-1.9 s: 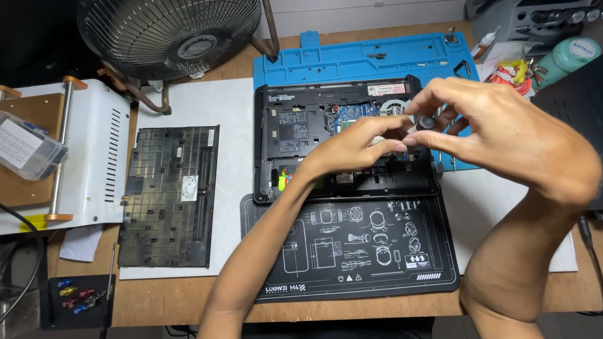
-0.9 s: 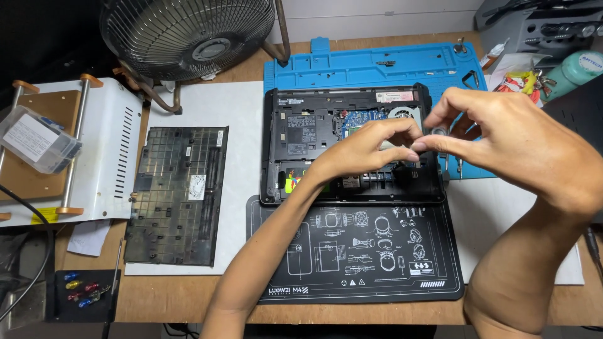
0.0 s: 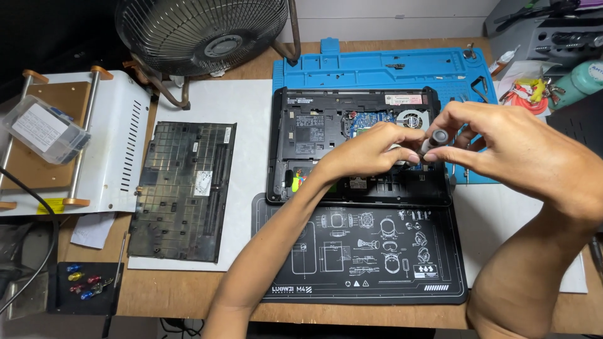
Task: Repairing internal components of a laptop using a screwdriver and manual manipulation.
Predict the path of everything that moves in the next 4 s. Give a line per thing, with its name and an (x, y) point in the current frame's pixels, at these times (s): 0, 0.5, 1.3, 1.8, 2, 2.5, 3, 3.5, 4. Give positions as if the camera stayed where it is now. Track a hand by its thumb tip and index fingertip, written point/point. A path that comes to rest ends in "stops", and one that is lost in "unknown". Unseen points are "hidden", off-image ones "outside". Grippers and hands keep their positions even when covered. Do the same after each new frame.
black and white precision screwdriver: (431, 144) (441, 147) (439, 142) (451, 98) (461, 88) (469, 68) (466, 69) (463, 58) (462, 61)
left hand: (417, 159)/(414, 160) (422, 162)/(436, 154) (421, 167)/(414, 165) (415, 116)/(422, 93) (391, 93)/(400, 76) (367, 76)/(376, 61) (368, 78)/(378, 66) (339, 61)/(348, 48) (314, 56)/(324, 43)
right hand: (431, 160)/(434, 141) (434, 160)/(435, 147) (430, 154)/(435, 145) (454, 93)/(470, 86) (464, 79)/(480, 76) (478, 56)/(489, 56) (472, 57)/(485, 58) (474, 44)/(473, 33) (477, 42)/(477, 35)

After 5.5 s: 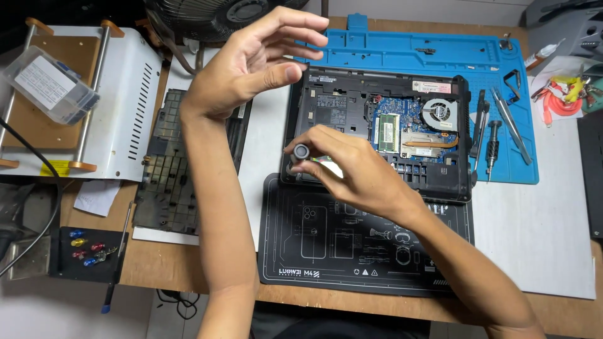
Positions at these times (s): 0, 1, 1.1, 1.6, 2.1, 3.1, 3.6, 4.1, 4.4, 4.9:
black and white precision screwdriver: (301, 153) (286, 163) (286, 159) (285, 170) (282, 160) (286, 162) (284, 157) (284, 158) (286, 157) (289, 151)
left hand: (302, 72)/(322, 27) (300, 60)/(317, 18) (301, 59)/(316, 19) (302, 52)/(319, 19) (306, 52)/(321, 20) (317, 57)/(332, 23) stops
right hand: (294, 169)/(289, 154) (281, 176)/(280, 156) (285, 172)/(281, 152) (274, 185)/(281, 165) (286, 175)/(278, 151) (278, 180)/(281, 153) (291, 172)/(284, 150) (288, 174)/(282, 150) (294, 171)/(285, 147) (292, 163)/(289, 143)

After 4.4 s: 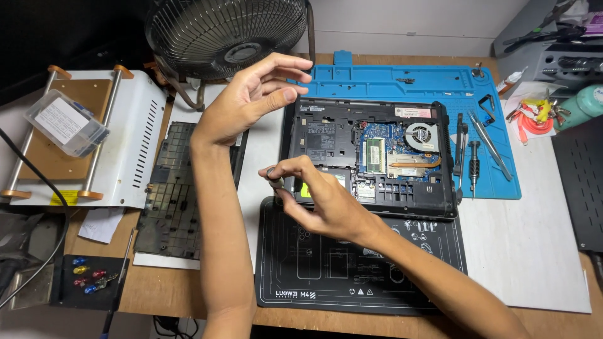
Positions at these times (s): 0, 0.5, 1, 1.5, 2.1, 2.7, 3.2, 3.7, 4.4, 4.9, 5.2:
black and white precision screwdriver: (276, 182) (278, 176) (276, 181) (276, 183) (278, 179) (369, 110) (413, 89) (434, 125) (436, 192) (435, 188) (446, 193)
left hand: (299, 93)/(311, 67) (300, 96)/(312, 69) (308, 98)/(319, 75) (304, 96)/(316, 72) (303, 96)/(315, 72) (321, 124)/(333, 122) (350, 140)/(351, 140) (371, 149)/(381, 139) (389, 161)/(402, 146) (407, 184)/(420, 165) (432, 221)/(438, 193)
right hand: (284, 195)/(275, 173) (282, 188)/(278, 170) (275, 194)/(276, 174) (275, 196)/(274, 177) (282, 191)/(277, 170) (374, 112)/(408, 82) (426, 84)/(478, 56) (442, 138)/(451, 108) (448, 200)/(445, 190) (431, 202)/(452, 182) (433, 190)/(463, 194)

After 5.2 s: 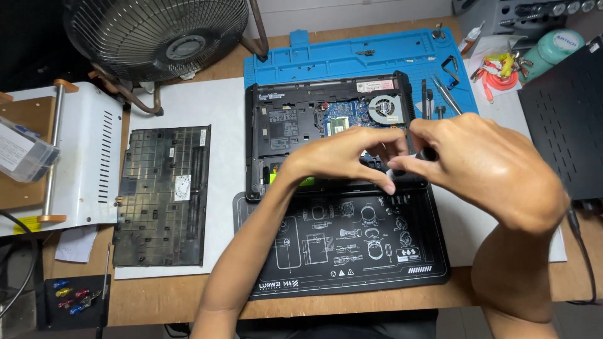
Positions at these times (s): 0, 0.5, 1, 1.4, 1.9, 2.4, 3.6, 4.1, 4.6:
black and white precision screwdriver: (407, 164) (410, 161) (408, 164) (404, 165) (404, 167) (410, 165) (429, 157) (448, 154) (462, 154)
left hand: (396, 195)/(399, 166) (397, 175)/(397, 172) (396, 174)/(399, 178) (393, 175)/(394, 176) (393, 196)/(405, 166) (394, 198)/(402, 167) (414, 178)/(423, 167) (437, 180)/(429, 173) (452, 179)/(458, 169)
right hand: (394, 163)/(425, 163) (423, 175)/(411, 162) (415, 177)/(408, 164) (410, 175)/(410, 162) (409, 178)/(438, 165) (420, 175)/(422, 164) (445, 164)/(446, 155) (462, 161)/(460, 147) (468, 161)/(468, 149)

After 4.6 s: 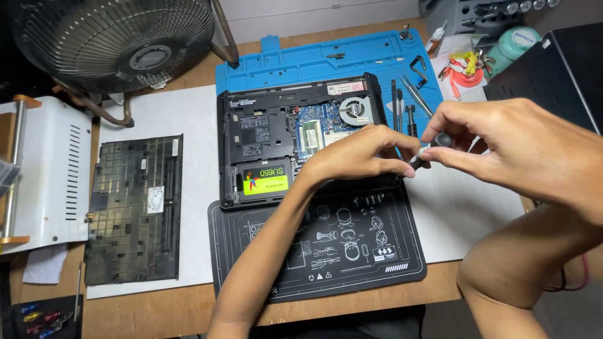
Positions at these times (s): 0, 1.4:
right hand: (431, 159)/(431, 147) (430, 172)/(445, 155)

